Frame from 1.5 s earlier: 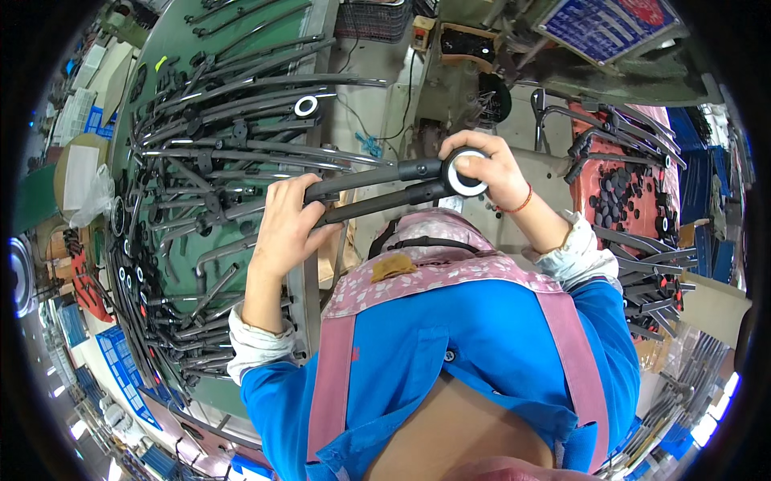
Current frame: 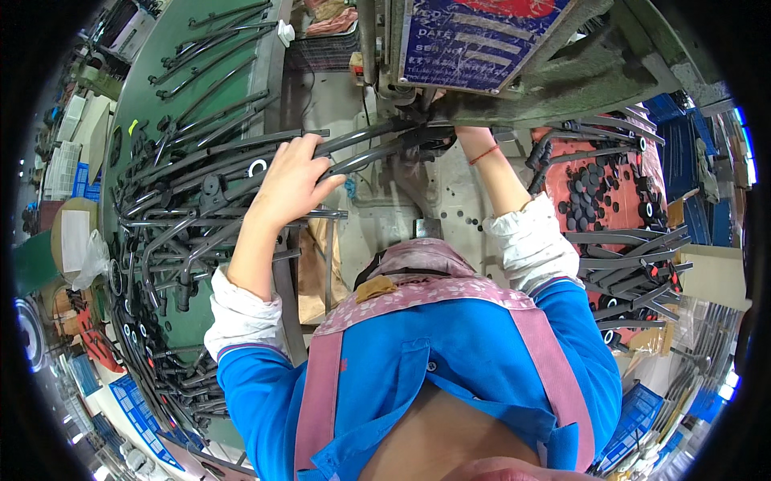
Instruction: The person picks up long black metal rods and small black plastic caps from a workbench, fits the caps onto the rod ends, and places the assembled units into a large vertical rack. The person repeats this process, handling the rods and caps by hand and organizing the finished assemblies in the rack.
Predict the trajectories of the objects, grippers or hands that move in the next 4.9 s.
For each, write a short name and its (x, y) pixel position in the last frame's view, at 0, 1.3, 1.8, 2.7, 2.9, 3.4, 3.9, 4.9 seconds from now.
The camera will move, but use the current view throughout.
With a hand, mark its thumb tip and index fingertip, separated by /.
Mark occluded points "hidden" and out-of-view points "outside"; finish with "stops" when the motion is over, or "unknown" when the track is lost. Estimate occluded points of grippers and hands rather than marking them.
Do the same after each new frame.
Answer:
hinged black tube frame with white ring: (343, 153) (298, 181) (312, 219) (355, 269) (359, 266) (353, 262) (356, 266) (427, 233)
left hand: (337, 180)/(320, 171) (285, 205)/(281, 173) (287, 239)/(280, 208) (344, 288)/(341, 255) (347, 285)/(346, 250) (338, 276)/(343, 245) (335, 281)/(348, 251) (357, 258)/(339, 224)
right hand: (444, 89)/(438, 83) (457, 100)/(449, 101) (473, 110)/(460, 110) (408, 78)/(414, 74) (430, 97)/(435, 93) (421, 134)/(422, 134) (431, 159)/(448, 155) (575, 262)/(580, 257)

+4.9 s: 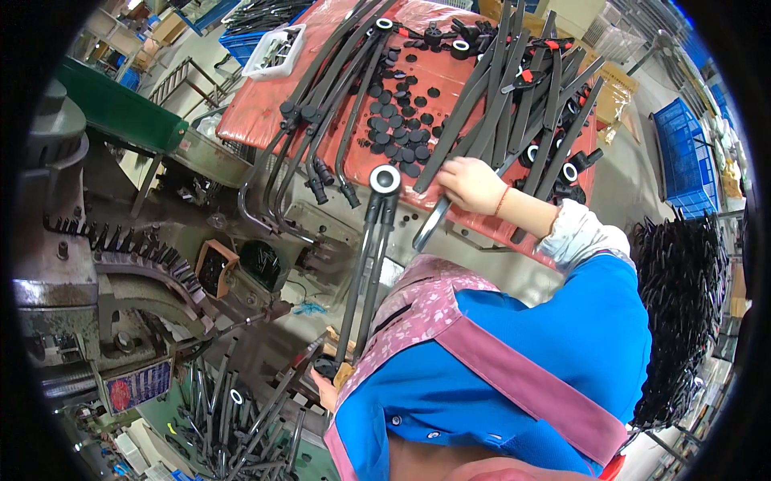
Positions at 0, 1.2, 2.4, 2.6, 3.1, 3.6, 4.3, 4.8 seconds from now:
hinged black tube frame with white ring: (359, 301) (355, 367) (322, 373) (315, 356) (282, 325) (268, 303) (279, 299) (271, 307)
curved flat black bar with red button: (496, 180) (316, 267) (302, 282) (297, 262) (277, 235) (268, 208) (291, 216) (290, 223)
left hand: (339, 370)/(307, 364) (367, 393)/(314, 397) (293, 386)/(290, 378) (285, 372)/(283, 365) (242, 343)/(244, 335) (231, 320)/(237, 326) (242, 313)/(247, 318) (270, 354)/(242, 331)
right hand: (443, 199)/(441, 190) (319, 302)/(295, 302) (312, 317)/(296, 314) (311, 300)/(290, 298) (306, 269)/(262, 270) (296, 252)/(267, 237) (311, 260)/(286, 239) (310, 249)/(264, 249)

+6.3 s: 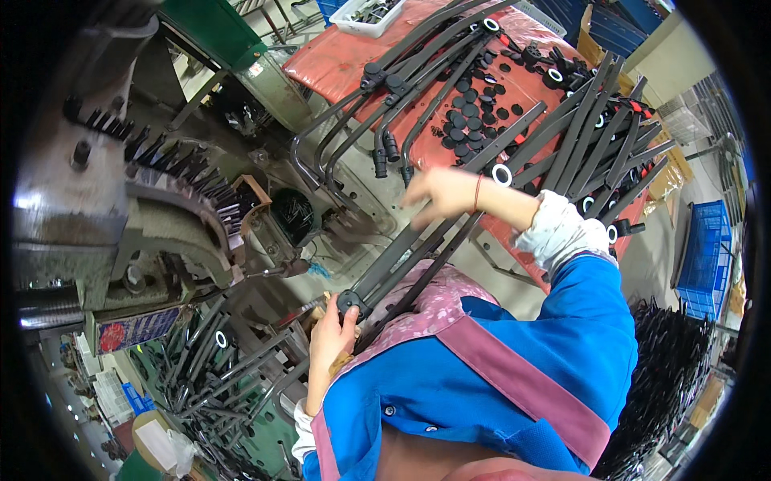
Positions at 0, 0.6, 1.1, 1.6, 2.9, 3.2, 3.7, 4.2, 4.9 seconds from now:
hinged black tube frame with white ring: (398, 277) (412, 273) (406, 294) (406, 297) (408, 298) (406, 295) (396, 290) (369, 341) (510, 402)
curved flat black bar with red button: (452, 186) (451, 192) (429, 212) (422, 223) (427, 217) (432, 213) (425, 205) (479, 220) (575, 400)
small round black plastic cap: hidden (450, 119) (361, 290) (359, 298) (367, 290) (366, 290) (364, 295) (310, 356) (469, 389)
left hand: (354, 308)/(341, 295) (365, 307)/(351, 294) (376, 307)/(356, 291) (377, 308)/(357, 294) (373, 300)/(357, 294) (372, 298)/(357, 293) (354, 297)/(349, 289) (310, 339)/(313, 323) (466, 367)/(457, 353)
right hand: (426, 216)/(407, 207) (448, 134)/(451, 131) (381, 277)/(367, 277) (366, 296)/(355, 292) (371, 285)/(370, 278) (366, 283)/(365, 272) (443, 264)/(390, 236) (393, 338)/(368, 323) (518, 412)/(526, 400)

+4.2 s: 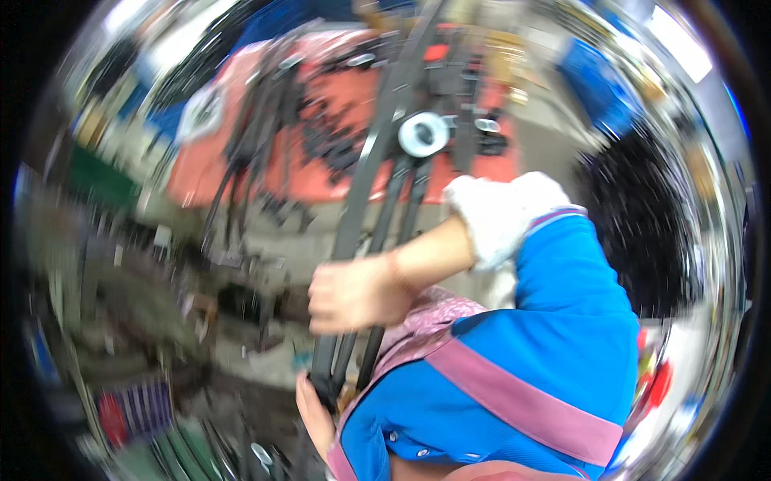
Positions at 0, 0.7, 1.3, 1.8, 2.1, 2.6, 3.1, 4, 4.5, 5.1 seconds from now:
hinged black tube frame with white ring: (359, 337) (527, 305) (614, 288) (634, 250) (639, 234) (620, 215) (475, 104) hidden hidden hidden
curved flat black bar with red button: (367, 180) (581, 261) (638, 304) (656, 282) (663, 250) (637, 181) (471, 45) hidden hidden hidden
small round black plastic cap: (320, 385) (476, 315) (604, 254) (628, 215) (629, 210) (604, 212) hidden hidden hidden hidden
left hand: (314, 375)/(309, 364) (458, 301)/(445, 301) (601, 247)/(589, 244) (627, 212)/(617, 213) (629, 214)/(618, 214) (600, 213)/(590, 213) (471, 121)/(466, 126) (403, 75)/(395, 78) (578, 144)/(575, 141) (654, 233)/(653, 234)
right hand: (370, 313)/(338, 311) (538, 303)/(534, 286) (618, 292)/(627, 271) (639, 258)/(646, 241) (646, 249)/(651, 229) (632, 212)/(626, 189) (570, 125)/(569, 98) (582, 224)/(580, 218) (611, 269)/(611, 268) (647, 296)/(645, 299)

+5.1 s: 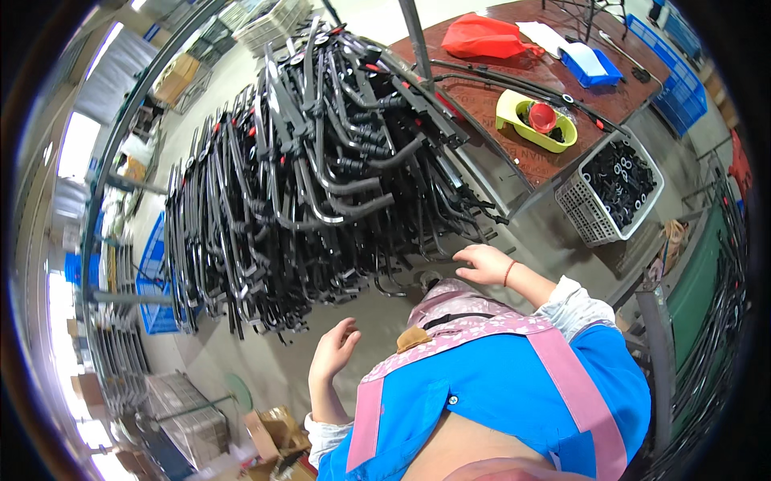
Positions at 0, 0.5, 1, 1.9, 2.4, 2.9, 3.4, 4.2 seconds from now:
black folding tube assembly: (317, 118) (317, 118) (313, 108) (320, 97) (317, 96) (313, 112) (311, 98) (363, 82)
left hand: (358, 335)/(353, 321) (382, 191)/(382, 173) (407, 180)/(402, 154) (401, 177)/(399, 161) (355, 167)/(340, 152) (328, 185)/(313, 179) (317, 161)/(324, 165) (412, 128)/(411, 132)
right hand: (460, 274)/(457, 260) (473, 224)/(474, 214) (454, 177)/(451, 173) (413, 118)/(411, 115) (389, 118)/(388, 110) (389, 120)/(387, 111) (388, 116)/(388, 109) (375, 106)/(391, 79)

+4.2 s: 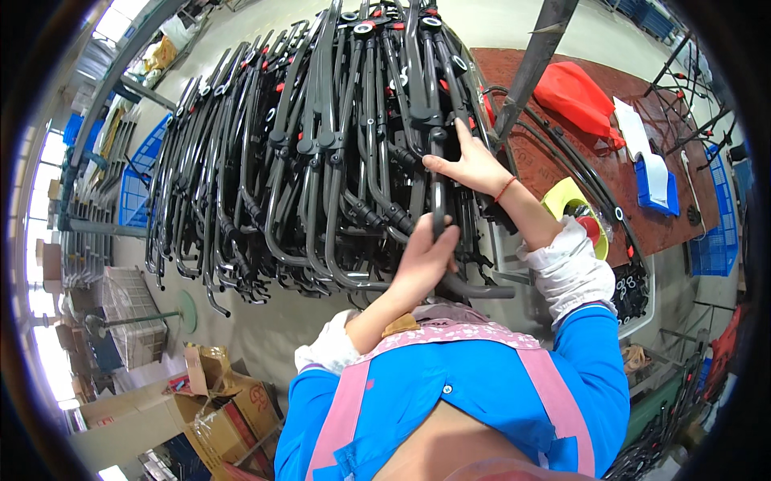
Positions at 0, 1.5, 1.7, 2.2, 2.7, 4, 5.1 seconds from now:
black folding tube assembly: (428, 120) (473, 126) (477, 125) (476, 126) (476, 126) (445, 114) (445, 114)
black folding tube assembly: (369, 135) (385, 119) (389, 117) (386, 115) (385, 120) (407, 122) (463, 105)
black folding tube assembly: (328, 141) (328, 141) (328, 141) (328, 141) (342, 140) (349, 134) (355, 118)
left hand: (453, 227)/(450, 223) (413, 150)/(386, 142) (412, 144)/(394, 140) (384, 155)/(370, 148) (384, 163)/(332, 137) (368, 127)/(369, 129) (410, 147)/(375, 137)
right hand: (425, 163)/(461, 121) (478, 169)/(487, 146) (478, 167)/(494, 142) (477, 161)/(496, 142) (489, 146)/(507, 132) (362, 120)/(403, 106) (455, 113)/(468, 96)

